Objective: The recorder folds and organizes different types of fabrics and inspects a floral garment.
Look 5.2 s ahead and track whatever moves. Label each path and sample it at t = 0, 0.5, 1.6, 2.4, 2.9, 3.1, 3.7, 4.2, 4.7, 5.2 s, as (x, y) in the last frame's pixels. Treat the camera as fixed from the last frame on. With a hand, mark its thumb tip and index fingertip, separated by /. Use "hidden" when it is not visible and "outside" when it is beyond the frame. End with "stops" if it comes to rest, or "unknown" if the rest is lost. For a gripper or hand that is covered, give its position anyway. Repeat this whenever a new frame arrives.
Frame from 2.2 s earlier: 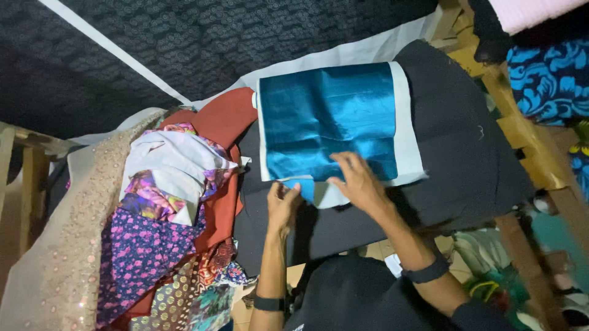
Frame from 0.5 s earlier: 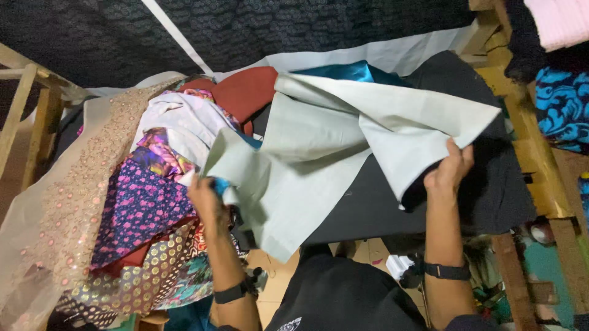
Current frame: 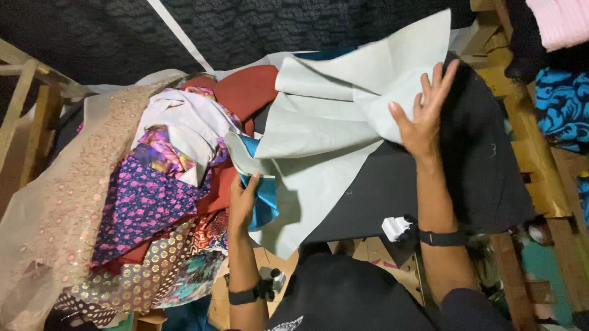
teal satin fabric with white backing: (331, 124) (317, 122) (312, 126) (354, 117) (353, 103) (369, 82) (352, 158) (344, 179) (338, 179) (351, 163)
left hand: (257, 175)/(257, 171) (258, 180)/(254, 174) (279, 150)/(279, 136) (303, 131)/(301, 129) (292, 88)/(293, 80) (275, 72)/(275, 51) (280, 189)/(273, 166) (268, 246)/(279, 227) (276, 244)/(272, 238) (275, 215)/(274, 219)
right hand: (390, 106)/(448, 67) (376, 141)/(388, 125) (343, 222)/(343, 164) (426, 144)/(414, 122) (434, 105)/(431, 92) (456, 115)/(466, 94) (407, 212)/(387, 192) (389, 252)/(373, 239) (402, 259)/(399, 242) (416, 256)/(435, 219)

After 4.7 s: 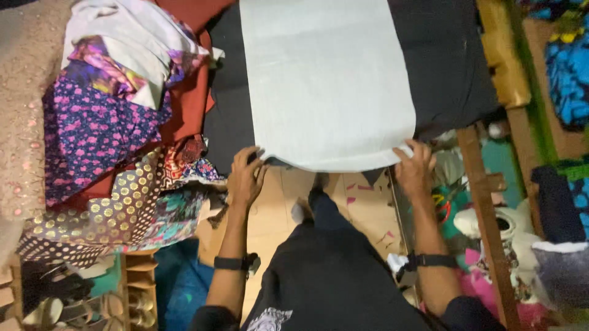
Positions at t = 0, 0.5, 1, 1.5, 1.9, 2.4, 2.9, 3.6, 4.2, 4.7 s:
teal satin fabric with white backing: (329, 87) (343, 67) (335, 55) (336, 49) (335, 50) (335, 42) (336, 38) (337, 35) (337, 40) (337, 40)
left hand: (266, 165)/(262, 160) (263, 135)/(262, 141) (260, 112)/(260, 121) (275, 127)/(255, 107) (269, 130)/(263, 122) (261, 91)/(258, 98) (260, 85)/(249, 76) (264, 81)/(256, 75) (269, 86)/(254, 78) (262, 82)/(252, 75)
right hand: (398, 169)/(395, 152) (413, 161)/(433, 123) (403, 109)/(419, 95) (420, 113)/(427, 92) (427, 106)/(433, 103) (421, 82)/(438, 71) (414, 66)/(432, 56) (415, 61)/(420, 47) (412, 69)/(424, 51) (418, 58)/(422, 50)

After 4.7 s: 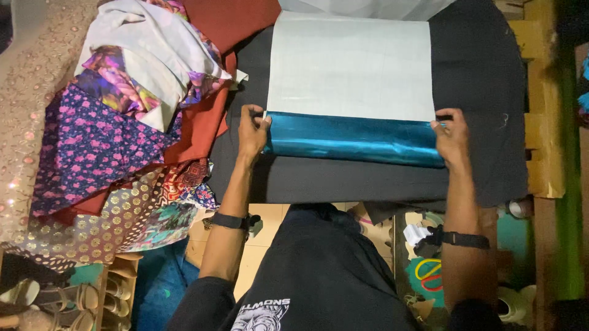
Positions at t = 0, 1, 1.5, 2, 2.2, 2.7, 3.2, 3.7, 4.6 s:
teal satin fabric with white backing: (352, 92) (349, 90) (348, 93) (347, 93) (347, 95) (345, 106) (342, 109) (338, 100) (341, 108)
left hand: (269, 119)/(260, 111) (323, 126)/(320, 105) (327, 150)/(321, 125) (301, 146)/(316, 123) (296, 146)/(314, 127) (297, 173)/(305, 154) (260, 184)/(268, 172) (259, 133)/(258, 134) (263, 149)/(262, 140)
right hand: (432, 125)/(437, 117) (427, 118)/(430, 117) (348, 171)/(357, 132) (360, 163)/(362, 132) (382, 158)/(370, 136) (398, 186)/(382, 163) (425, 205)/(419, 186) (423, 146)/(427, 146) (420, 161)/(417, 150)

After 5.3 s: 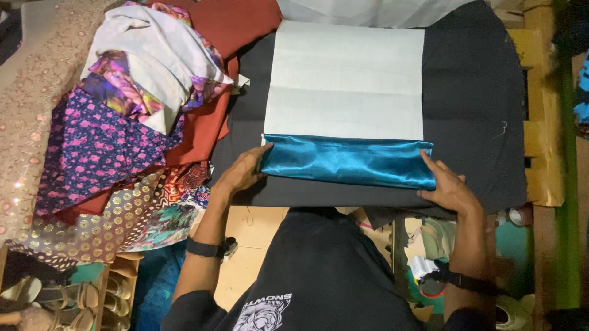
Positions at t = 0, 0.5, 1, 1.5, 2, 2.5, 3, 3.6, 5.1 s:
teal satin fabric with white backing: (346, 106) (349, 88) (346, 108) (351, 102) stops
left hand: (265, 175)/(271, 141) (265, 115)/(267, 112) (258, 145)/(258, 152) (266, 134)/(260, 144) (266, 138)/(269, 125) (310, 151)/(311, 124) (324, 156)/(321, 131) (335, 179)/(320, 132) (253, 157)/(265, 147)
right hand: (418, 195)/(423, 151) (438, 133)/(441, 147) (430, 159)/(434, 166) (422, 151)/(430, 157) (418, 151)/(435, 143) (390, 158)/(415, 140) (323, 167)/(326, 141) (375, 169)/(408, 136) (433, 171)/(423, 160)

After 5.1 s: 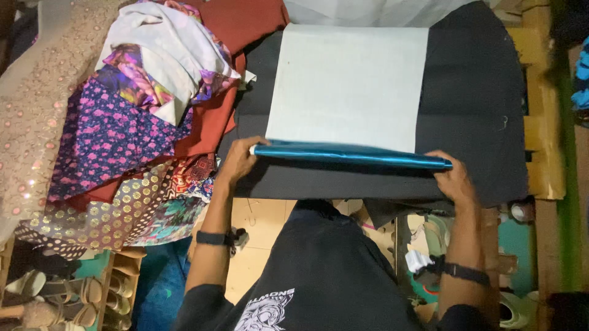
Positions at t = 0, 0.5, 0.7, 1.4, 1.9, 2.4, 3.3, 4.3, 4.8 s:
left hand: (256, 152)/(267, 143) (270, 142)/(264, 148) (271, 140)/(263, 145) (309, 153)/(310, 132) (334, 186)/(328, 140) (311, 175)/(307, 134) (263, 140)/(269, 135) (271, 127)/(264, 127) (274, 133)/(285, 117)
right hand: (433, 167)/(424, 156) (423, 167)/(433, 175) (421, 165)/(430, 164) (369, 153)/(374, 138) (339, 162)/(346, 136) (388, 160)/(415, 134) (420, 162)/(420, 145) (415, 139)/(425, 142) (412, 143)/(411, 125)

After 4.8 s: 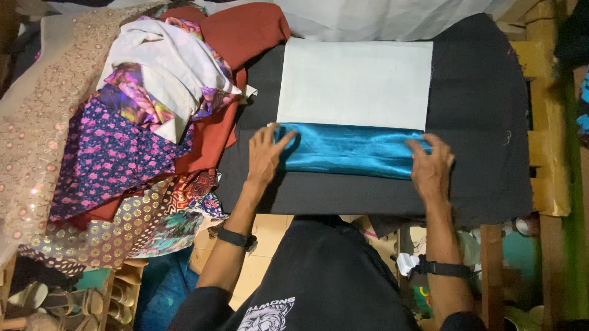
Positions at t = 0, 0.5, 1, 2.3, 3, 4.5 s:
left hand: (277, 146)/(288, 131) (283, 173)/(289, 144) (276, 183)/(284, 166) (282, 143)/(275, 131) (264, 167)/(277, 138) (273, 145)/(261, 132)
right hand: (415, 156)/(415, 139) (413, 188)/(402, 154) (423, 191)/(413, 176) (418, 155)/(436, 146) (418, 187)/(416, 149) (416, 155)/(431, 155)

